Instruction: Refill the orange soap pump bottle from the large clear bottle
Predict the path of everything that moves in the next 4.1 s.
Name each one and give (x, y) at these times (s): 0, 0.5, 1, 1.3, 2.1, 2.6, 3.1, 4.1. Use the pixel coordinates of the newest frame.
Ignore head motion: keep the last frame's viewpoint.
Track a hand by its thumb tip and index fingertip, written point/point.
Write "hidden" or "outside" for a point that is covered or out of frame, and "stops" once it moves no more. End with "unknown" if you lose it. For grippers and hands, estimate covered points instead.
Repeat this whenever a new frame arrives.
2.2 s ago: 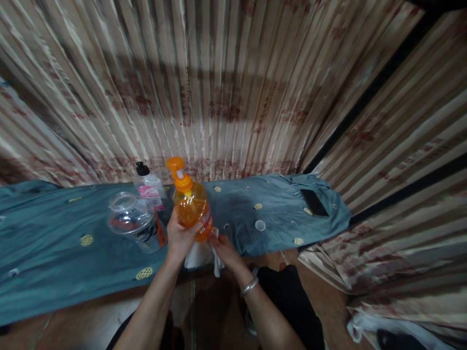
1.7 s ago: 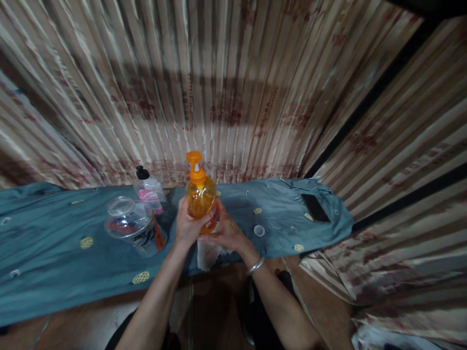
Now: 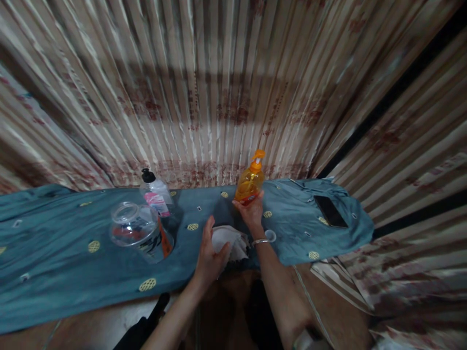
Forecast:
small clear bottle with pink label: (157, 197) (157, 197) (157, 197) (157, 197) (162, 194) (190, 248) (206, 266) (210, 271)
black bottle cap: (148, 176) (148, 176) (148, 176) (148, 176) (156, 177) (200, 209) (213, 234) (221, 234)
left hand: (226, 240)/(212, 218) (202, 261)/(192, 237) (198, 277)/(198, 253) (200, 272)/(201, 257) (198, 268)/(199, 259) (206, 269)/(181, 233) (214, 282)/(207, 254) (214, 295)/(209, 265)
right hand: (233, 200)/(262, 190) (239, 212)/(254, 200) (236, 219)/(239, 208) (204, 216)/(207, 204) (153, 198)/(167, 185) (185, 240)/(199, 220) (213, 229)/(216, 225) (222, 234)/(226, 228)

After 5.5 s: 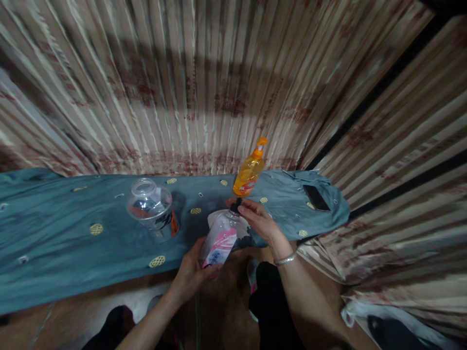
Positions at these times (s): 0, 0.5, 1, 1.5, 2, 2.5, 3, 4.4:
small clear bottle with pink label: (220, 240) (219, 241) (221, 241) (222, 241) (222, 240) (225, 232) (243, 203) (229, 207)
black bottle cap: (236, 205) (236, 206) (239, 206) (258, 197) (257, 206) stops
left hand: (221, 262)/(212, 242) (220, 262)/(212, 242) (221, 263)/(213, 241) (220, 264)/(214, 242) (223, 261)/(215, 239) (227, 255)/(218, 230) (207, 244)/(199, 228) (167, 221)/(160, 216)
right hand: (237, 208)/(231, 204) (236, 209)/(230, 203) (241, 210)/(234, 206) (253, 198)/(254, 199) (254, 210)/(253, 204) (230, 242)/(225, 231) (237, 209)/(241, 204) (221, 224)/(228, 214)

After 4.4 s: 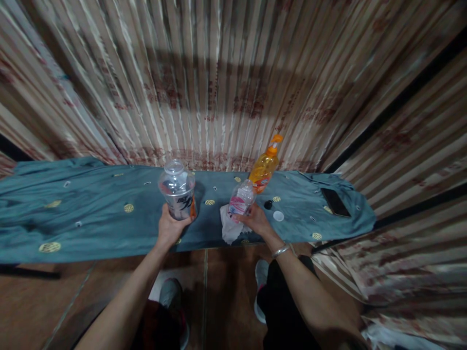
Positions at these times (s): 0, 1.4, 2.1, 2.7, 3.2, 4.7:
large clear bottle with orange and silver label: (178, 192) (226, 198) (186, 191) (192, 197) (192, 197) (182, 197)
left hand: (185, 207)/(179, 203) (189, 220)/(204, 217) (158, 205)/(158, 199) (162, 204)/(151, 194) (163, 204)/(149, 190) (160, 209)/(130, 182)
right hand: (232, 215)/(239, 208) (211, 215)/(230, 185) (232, 206)/(248, 187) (233, 208)/(242, 193) stops

